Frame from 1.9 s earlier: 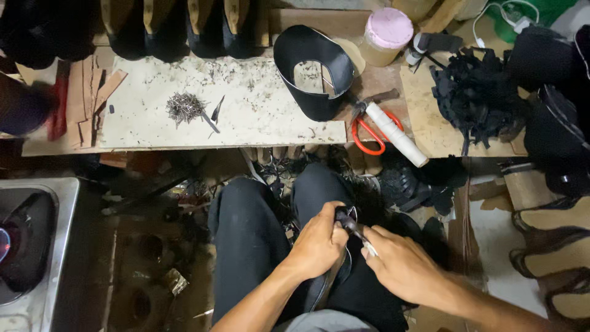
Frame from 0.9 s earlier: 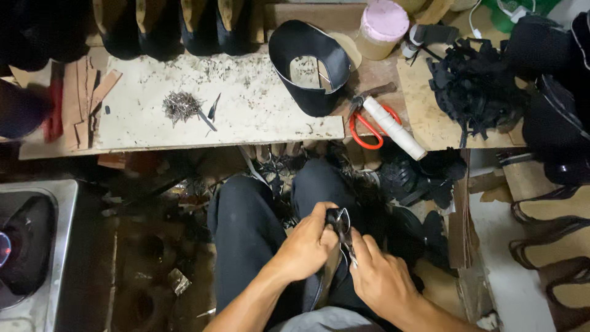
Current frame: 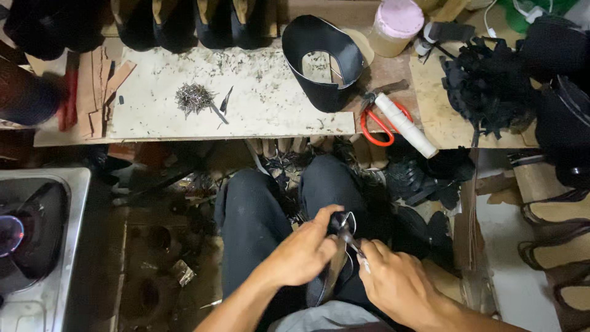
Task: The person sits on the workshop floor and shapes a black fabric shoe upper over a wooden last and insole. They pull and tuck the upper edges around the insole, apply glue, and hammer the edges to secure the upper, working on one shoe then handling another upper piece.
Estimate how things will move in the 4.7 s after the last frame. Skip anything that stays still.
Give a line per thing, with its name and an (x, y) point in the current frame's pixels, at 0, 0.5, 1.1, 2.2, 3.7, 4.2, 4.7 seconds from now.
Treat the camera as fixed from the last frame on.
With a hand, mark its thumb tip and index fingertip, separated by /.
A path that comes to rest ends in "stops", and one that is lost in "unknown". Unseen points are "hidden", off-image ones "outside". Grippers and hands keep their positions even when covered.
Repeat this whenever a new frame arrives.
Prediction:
black shoe upper on wooden last: (332, 262) (325, 265) (312, 249) (313, 240) (317, 241) (316, 244) (313, 244)
white-handled lasting pincers: (358, 253) (341, 256) (347, 290) stops
white-handled hammer: (400, 120) (400, 120) (400, 120) (337, 210) (346, 220) (383, 207) (414, 130)
left hand: (330, 239)/(336, 208) (319, 236)/(326, 215) (298, 203)/(311, 202) (280, 179)/(317, 185) (280, 176)/(319, 183) (281, 177)/(316, 185) (315, 202)/(304, 189)
right hand: (362, 264)/(362, 245) (349, 269)/(348, 239) (364, 196)/(373, 175) (340, 222)/(336, 210) (348, 236)/(348, 216) (362, 223)/(364, 202) (399, 146)/(410, 134)

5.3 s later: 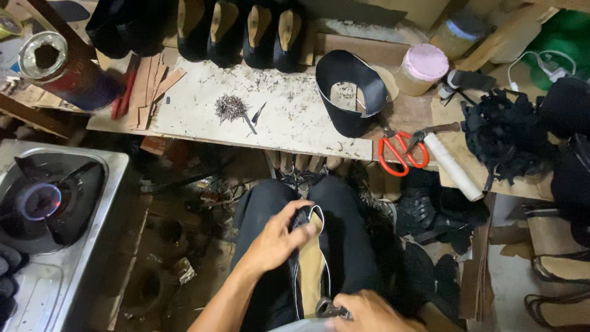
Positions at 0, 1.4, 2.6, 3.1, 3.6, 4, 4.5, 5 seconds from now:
black shoe upper on wooden last: (311, 263) (341, 274) (301, 234) (314, 241) (301, 243) (302, 244) (304, 249) (303, 251)
white-handled lasting pincers: (339, 314) (385, 276) (317, 247) (354, 271) (321, 268) (325, 265) (325, 277) (320, 290)
left hand: (310, 228)/(311, 208) (349, 279)/(346, 240) (289, 216)/(296, 194) (320, 247)/(312, 212) (293, 234)/(297, 211) (293, 246)/(294, 219) (299, 254)/(296, 226) (294, 267)/(295, 237)
right hand: (335, 318)/(341, 311) (385, 289)/(369, 263) (325, 242)/(320, 207) (368, 279)/(341, 243) (333, 260)/(317, 222) (335, 264)/(324, 229) (334, 276)/(326, 238) (326, 290)/(320, 250)

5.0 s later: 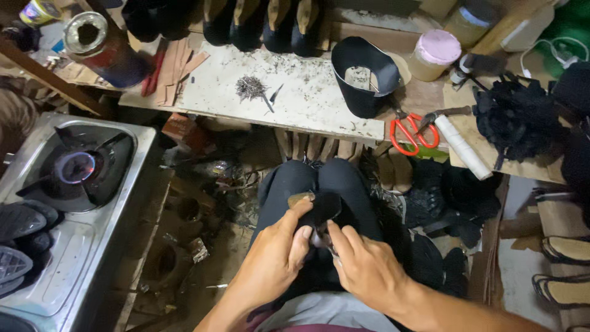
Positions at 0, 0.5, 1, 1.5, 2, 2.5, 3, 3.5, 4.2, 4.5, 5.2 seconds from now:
black shoe upper on wooden last: (315, 219) (314, 225) (314, 229) (313, 229) (311, 226) (311, 226) (308, 222) (291, 222) (322, 232) (323, 235) (324, 237)
white-handled lasting pincers: (331, 249) (330, 268) (328, 274) (333, 286) (325, 272) (330, 277) (325, 264) (319, 264) (335, 266) stops
white-handled hammer: (458, 142) (458, 142) (458, 142) (458, 142) (458, 142) (458, 142) (458, 142) (458, 142) (455, 137) (414, 228) (420, 233)
left hand: (306, 233)/(308, 207) (304, 249)/(307, 221) (302, 255)/(307, 229) (302, 268)/(307, 236) (293, 257)/(303, 232) (296, 266)/(304, 237) (290, 247)/(298, 231) (269, 224)/(278, 206) (321, 163)/(336, 183) (325, 165)/(339, 188) (326, 168)/(341, 191)
right hand: (335, 259)/(331, 222) (329, 278)/(325, 249) (327, 284)/(327, 265) (336, 299)/(325, 304) (320, 282)/(331, 285) (328, 291)/(319, 303) (322, 280)/(335, 281) (316, 283)/(329, 284) (454, 148)/(462, 131) (402, 244)/(416, 227) (398, 250)/(409, 220)

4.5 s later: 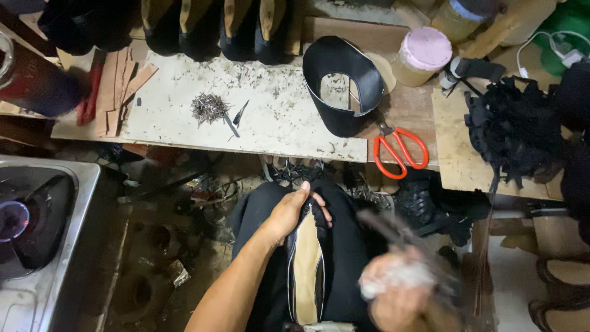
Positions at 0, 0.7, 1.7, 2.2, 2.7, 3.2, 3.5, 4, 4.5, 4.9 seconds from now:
black shoe upper on wooden last: (307, 260) (308, 262) (309, 262) (308, 263) (299, 269) (285, 258) (305, 255) (298, 258) (262, 264) (273, 250)
white-handled lasting pincers: (323, 327) (323, 327) (323, 327) (323, 327) (323, 327) (323, 327) (323, 327) (323, 327) (365, 292) (386, 275)
white-handled hammer: (404, 274) (410, 290) (369, 229) (397, 225) (447, 152) (451, 165) stops
left hand: (306, 182)/(322, 206) (307, 184)/(324, 208) (300, 182)/(324, 208) (298, 180)/(325, 206) (280, 202)/(309, 207) (265, 214)/(285, 204) (280, 205)/(302, 206) (230, 226)/(243, 193) (204, 217)/(220, 181) (215, 199)/(234, 178)
right hand: (391, 280)/(406, 259) (387, 291)/(399, 257) (364, 238)/(359, 222) (373, 231)/(371, 222) (439, 164)/(452, 140) (344, 256)/(342, 233) (341, 278)/(328, 252) (325, 277)/(332, 268) (329, 302)/(325, 286) (413, 272)/(392, 261)

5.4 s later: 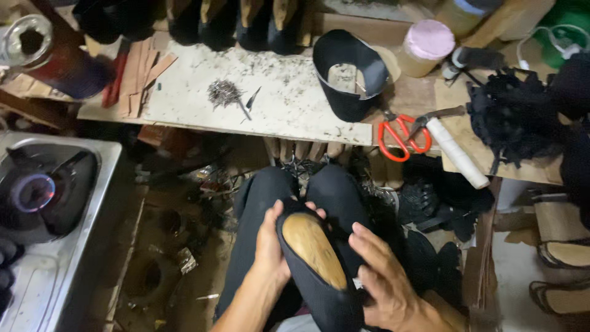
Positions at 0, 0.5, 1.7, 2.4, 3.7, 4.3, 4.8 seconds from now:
white-handled lasting pincers: (376, 280) (359, 309) (359, 309) (359, 313) (348, 255) (310, 143) (338, 226)
left hand: (278, 203)/(309, 208) (316, 289)/(306, 216) (314, 274)/(310, 217) (312, 242)/(304, 204) (316, 235)/(315, 203) (313, 233)/(307, 202) (304, 236)/(292, 204)
right hand: (345, 309)/(361, 262) (320, 274)/(320, 214) (315, 265)/(311, 231) (360, 315)/(366, 295) (340, 263)/(341, 264) (320, 155)/(322, 151) (336, 226)/(331, 232)

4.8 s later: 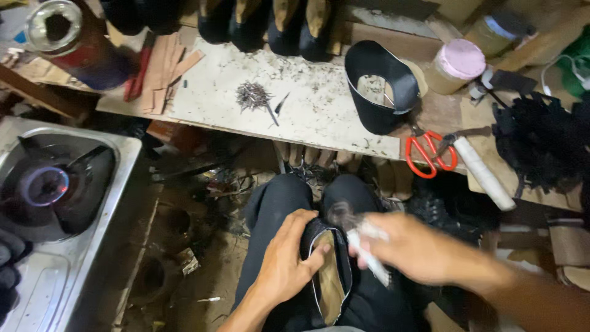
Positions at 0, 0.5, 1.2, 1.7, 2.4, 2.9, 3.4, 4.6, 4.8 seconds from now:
black shoe upper on wooden last: (327, 270) (344, 278) (321, 232) (325, 221) (330, 221) (337, 223) (323, 226) (326, 219) (328, 219)
white-handled lasting pincers: (360, 239) (382, 267) (398, 251) (336, 261) (330, 256) (358, 253) (358, 250) (363, 249) (321, 245)
left hand: (326, 248)/(314, 214) (345, 263)/(335, 221) (291, 235)/(272, 207) (302, 251)/(307, 222) (320, 236)/(321, 208) (324, 238)/(329, 207) (348, 225)/(345, 198) (281, 239)/(287, 212) (282, 241)/(289, 214)
right hand: (360, 240)/(353, 245) (374, 275)/(371, 286) (388, 273)/(381, 261) (339, 276)/(335, 250) (335, 271)/(336, 251) (358, 260)/(359, 249) (357, 259)/(361, 260) (355, 253)/(361, 244) (325, 256)/(335, 249)

